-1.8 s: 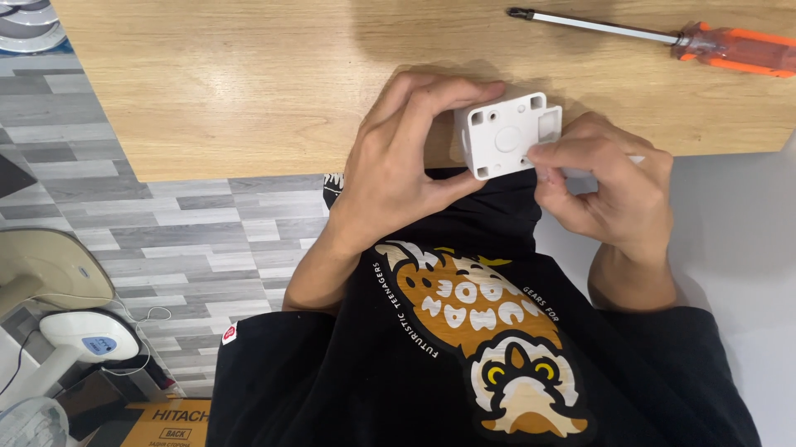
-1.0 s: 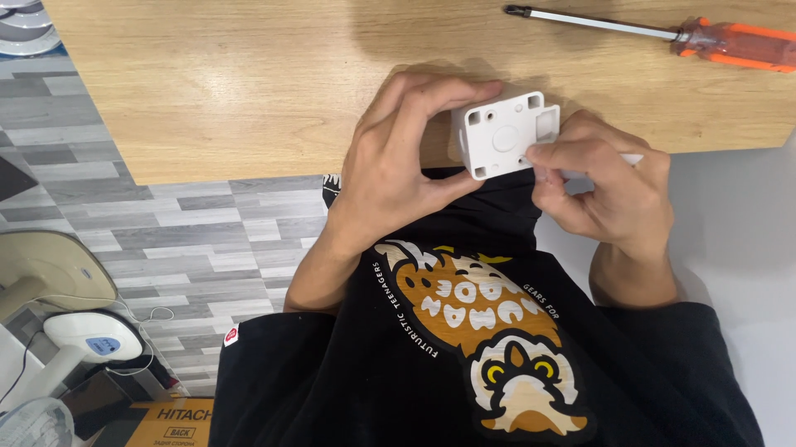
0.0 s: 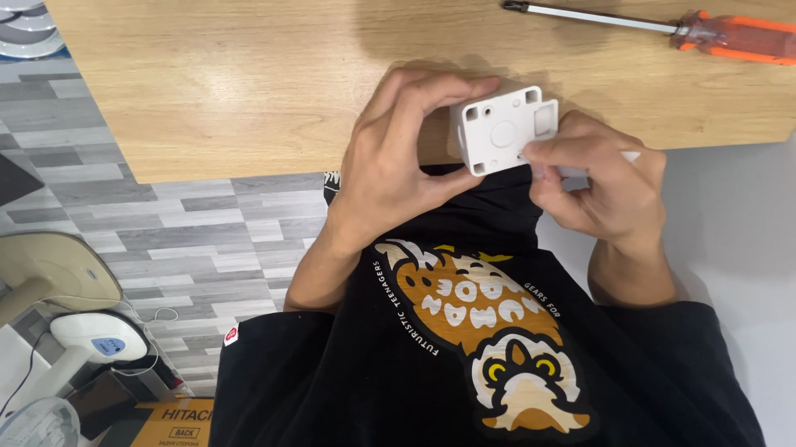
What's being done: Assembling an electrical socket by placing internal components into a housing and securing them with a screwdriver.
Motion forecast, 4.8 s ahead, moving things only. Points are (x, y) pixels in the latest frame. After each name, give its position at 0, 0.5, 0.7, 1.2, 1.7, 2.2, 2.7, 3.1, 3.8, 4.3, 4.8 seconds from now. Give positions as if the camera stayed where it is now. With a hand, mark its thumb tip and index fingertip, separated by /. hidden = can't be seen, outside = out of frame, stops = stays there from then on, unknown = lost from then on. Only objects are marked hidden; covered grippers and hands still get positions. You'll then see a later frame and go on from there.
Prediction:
thin flat white plastic tool: (585, 165) (587, 166) (585, 169) (602, 153) (586, 114) (583, 70) (583, 73) (573, 75) (567, 75) (570, 76) (567, 68)
left hand: (488, 161)/(466, 85) (488, 158)/(467, 86) (488, 157)/(468, 83) (489, 156)/(470, 84) (486, 154)/(486, 87) stops
right hand: (534, 159)/(538, 153) (534, 160)/(537, 151) (530, 164)/(534, 156) (549, 141)/(559, 136) (544, 99)/(551, 88) (534, 81)/(529, 76) (535, 92)/(525, 82) (530, 93)/(522, 85) (522, 95)/(520, 85) (526, 91)/(524, 84) (527, 82)/(526, 73)

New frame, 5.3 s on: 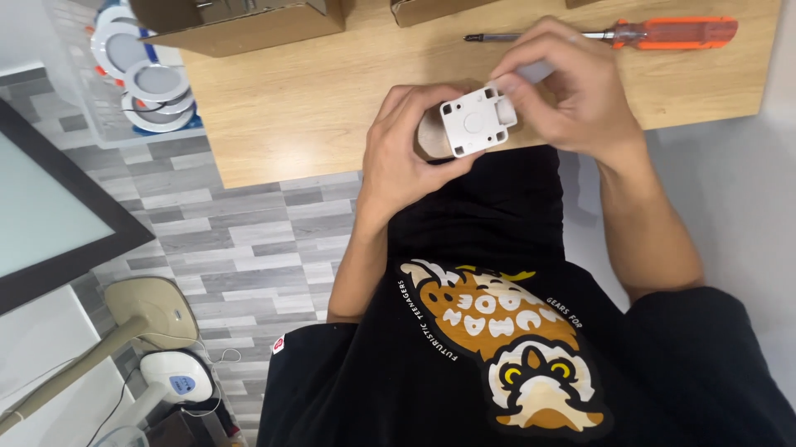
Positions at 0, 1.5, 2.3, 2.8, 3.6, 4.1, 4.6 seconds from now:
white plastic socket housing: (474, 122) (432, 91) (444, 106) (454, 110) stops
thin flat white plastic tool: (532, 72) (536, 62) (540, 64) (548, 89) (489, 113) stops
left hand: (479, 153)/(460, 95) (444, 125)/(424, 65) (449, 135)/(431, 79) (469, 137)/(439, 85) (475, 142)/(447, 83) stops
right hand: (497, 93)/(494, 85) (517, 64)/(516, 52) (517, 68)/(528, 50) (518, 94)/(525, 86) (476, 131)/(474, 119) (474, 134)/(469, 117) (479, 138)/(471, 120)

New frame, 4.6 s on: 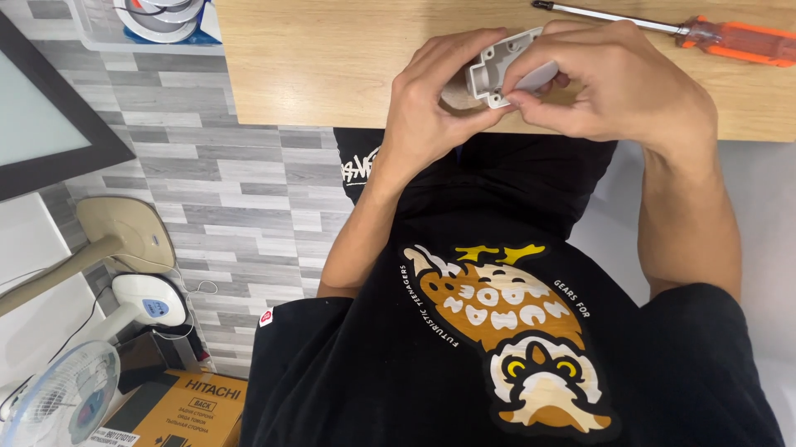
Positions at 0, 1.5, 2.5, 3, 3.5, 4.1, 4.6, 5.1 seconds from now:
white plastic socket housing: (498, 67) (504, 66) (512, 77) (514, 81) (513, 84) stops
thin flat white plastic tool: (535, 77) (538, 70) (550, 55) (537, 56) (542, 50) (546, 57) (544, 54) (541, 52)
right hand: (522, 106)/(519, 84) (515, 92)/(522, 73) (528, 70)/(528, 56) (518, 63)/(512, 53) (521, 61)/(516, 50) (522, 69)/(518, 53) stops

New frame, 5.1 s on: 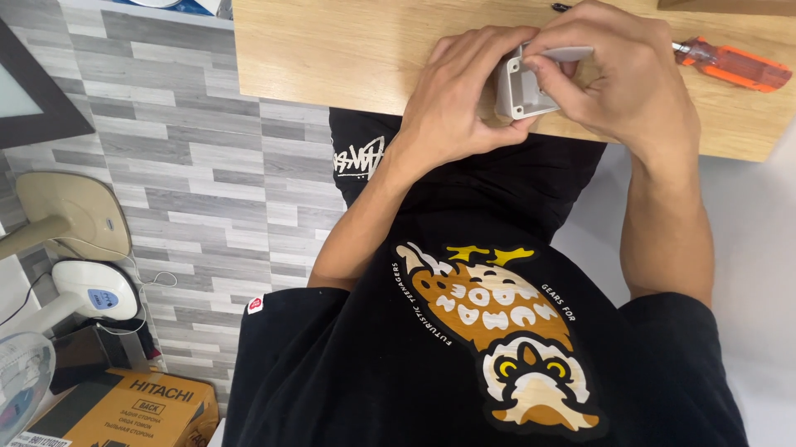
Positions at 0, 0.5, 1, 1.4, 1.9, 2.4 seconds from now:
white plastic socket housing: (525, 84) (523, 84) (532, 78) (539, 75) (538, 67) (602, 72)
left hand: (529, 120)/(532, 35) (526, 124)/(531, 39) (527, 118)/(530, 34) (534, 117)/(536, 27) (533, 113)/(541, 20) (593, 115)/outside
right hand: (538, 69)/(535, 52) (536, 75)/(532, 62) (689, 431)/(685, 431) outside unknown

